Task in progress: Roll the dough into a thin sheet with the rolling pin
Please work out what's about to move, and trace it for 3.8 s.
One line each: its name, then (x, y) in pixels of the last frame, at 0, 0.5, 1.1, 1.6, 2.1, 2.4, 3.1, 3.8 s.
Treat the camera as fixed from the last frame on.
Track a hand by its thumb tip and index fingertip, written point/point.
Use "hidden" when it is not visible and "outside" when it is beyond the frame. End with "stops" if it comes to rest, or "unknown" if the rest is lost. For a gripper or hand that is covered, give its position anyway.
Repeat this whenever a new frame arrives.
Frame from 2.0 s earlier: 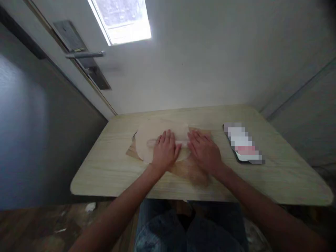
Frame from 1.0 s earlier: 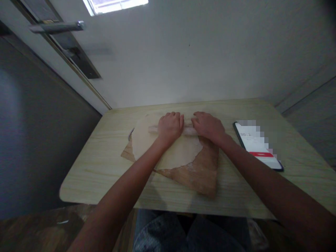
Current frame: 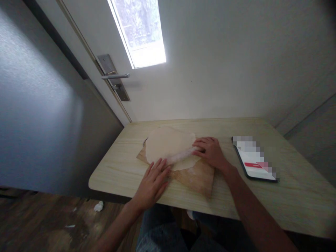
wooden rolling pin: (181, 155) (180, 150) (181, 149) (181, 149) (181, 149) (181, 149) (185, 143) (183, 147)
flat dough sheet: (171, 147) (171, 147) (172, 147) (172, 147) (172, 147) (172, 147) (172, 146) (171, 154)
left hand: (166, 182)/(171, 168) (156, 171)/(158, 162) (151, 167)/(154, 165) (149, 169)/(157, 165) (151, 170)/(155, 167) (150, 169)/(157, 165) (162, 161)/(166, 156) (164, 163)/(167, 157)
right hand: (192, 151)/(193, 146) (192, 151)/(196, 144) (193, 149)/(196, 144) (193, 149)/(197, 143) (194, 148)/(197, 143) (194, 148)/(197, 143) (196, 145)/(201, 141) (194, 148)/(199, 145)

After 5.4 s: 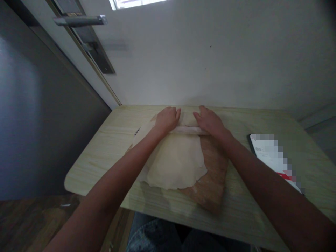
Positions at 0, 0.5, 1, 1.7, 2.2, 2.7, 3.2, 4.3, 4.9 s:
wooden rolling pin: (188, 130) (187, 133) (188, 141) (188, 138) (189, 133) (187, 129) (188, 130) (189, 139) (188, 133)
left hand: (181, 109)/(175, 115) (177, 117)/(172, 121) (175, 132)/(172, 131) (176, 128)/(175, 121) (176, 120)/(175, 117) (175, 113)/(173, 112) (175, 114)/(173, 113) (176, 132)/(173, 131) (176, 123)/(175, 123)
right hand: (195, 113)/(199, 111) (198, 121)/(201, 121) (202, 135)/(202, 135) (203, 130)/(203, 132) (200, 121)/(202, 126) (199, 119)/(200, 120) (199, 119)/(200, 122) (201, 135)/(202, 136) (200, 125)/(201, 129)

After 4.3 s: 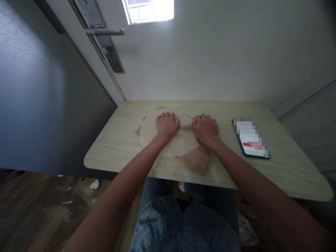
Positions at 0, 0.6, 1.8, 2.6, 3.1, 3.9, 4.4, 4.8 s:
wooden rolling pin: (186, 124) (186, 120) (185, 115) (184, 117) (184, 123) (184, 120) stops
left hand: (176, 118)/(173, 119) (176, 111)/(174, 113) (176, 99)/(175, 101) (175, 107)/(171, 109) (174, 118)/(171, 115) (176, 111)/(174, 105) (176, 106)/(174, 106) (175, 112)/(173, 114)
right hand: (195, 119)/(196, 121) (194, 113)/(196, 118) (193, 103)/(195, 104) (193, 109)/(194, 111) (192, 121)/(192, 122) (192, 114)/(193, 112) (193, 110)/(195, 110) (194, 115)/(194, 118)

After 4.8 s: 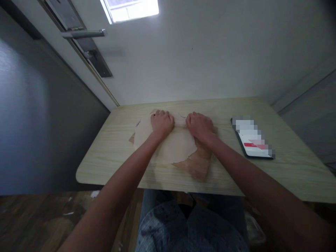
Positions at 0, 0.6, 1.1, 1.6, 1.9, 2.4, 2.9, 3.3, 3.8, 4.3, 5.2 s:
wooden rolling pin: (181, 122) (180, 133) (180, 132) (180, 123) (181, 121) (179, 126) (179, 138) (183, 140) (189, 135) (191, 135) (184, 139)
left hand: (170, 115)/(168, 116) (169, 131)/(167, 126) (174, 123)/(173, 114) (176, 111)/(173, 107) (175, 108)/(172, 105) (173, 116)/(172, 117) (172, 132)/(171, 123) (178, 127)/(179, 119) (192, 120)/(189, 111) (191, 117)/(189, 114) (180, 125)/(179, 118)
right hand: (190, 117)/(190, 120) (192, 135)/(189, 130) (194, 126)/(193, 115) (195, 114)/(193, 109) (195, 110)/(195, 109) (193, 119)/(193, 121) (193, 145)/(191, 136) (194, 154)/(189, 144) (201, 145)/(196, 134) (203, 144)/(197, 134) (193, 155)/(187, 141)

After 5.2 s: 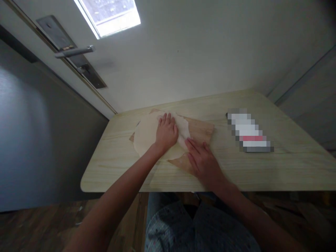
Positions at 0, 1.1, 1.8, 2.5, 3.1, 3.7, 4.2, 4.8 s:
wooden rolling pin: (180, 139) (194, 135) (178, 139) (184, 136) (199, 131) (186, 137) (185, 138) (192, 135)
left hand: (176, 126)/(175, 119) (196, 114)/(194, 113) (171, 129)/(171, 121) (184, 122)/(184, 115) (206, 113)/(202, 116) (184, 122)/(182, 114) (182, 124)/(179, 116) (194, 118)/(194, 114)
right hand: (190, 155)/(183, 142) (204, 144)/(197, 132) (188, 165)/(177, 158) (197, 154)/(187, 141) (205, 145)/(201, 130) (194, 154)/(185, 146) (194, 157)/(183, 149) (202, 149)/(192, 138)

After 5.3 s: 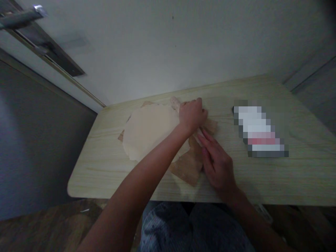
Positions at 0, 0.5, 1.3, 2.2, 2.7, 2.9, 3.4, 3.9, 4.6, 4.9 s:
wooden rolling pin: (196, 131) (190, 135) (190, 137) (192, 120) (192, 130) (189, 139) (179, 156) (181, 143) (182, 132) (180, 138)
left hand: (203, 109)/(201, 105) (189, 115)/(187, 111) (172, 130)/(172, 119) (177, 96)/(174, 103) (178, 118)/(174, 112) (177, 136)/(173, 127) (164, 161)/(163, 146) (171, 135)/(168, 122) (173, 115)/(167, 109) (170, 127)/(167, 122)
right hand: (205, 150)/(196, 134) (197, 152)/(190, 138) (213, 140)/(209, 129) (206, 109)/(205, 101) (205, 127)/(203, 118) (205, 143)/(205, 131) (193, 164)/(187, 151) (185, 143)/(186, 126) (187, 121)/(189, 111) (187, 132)/(188, 122)

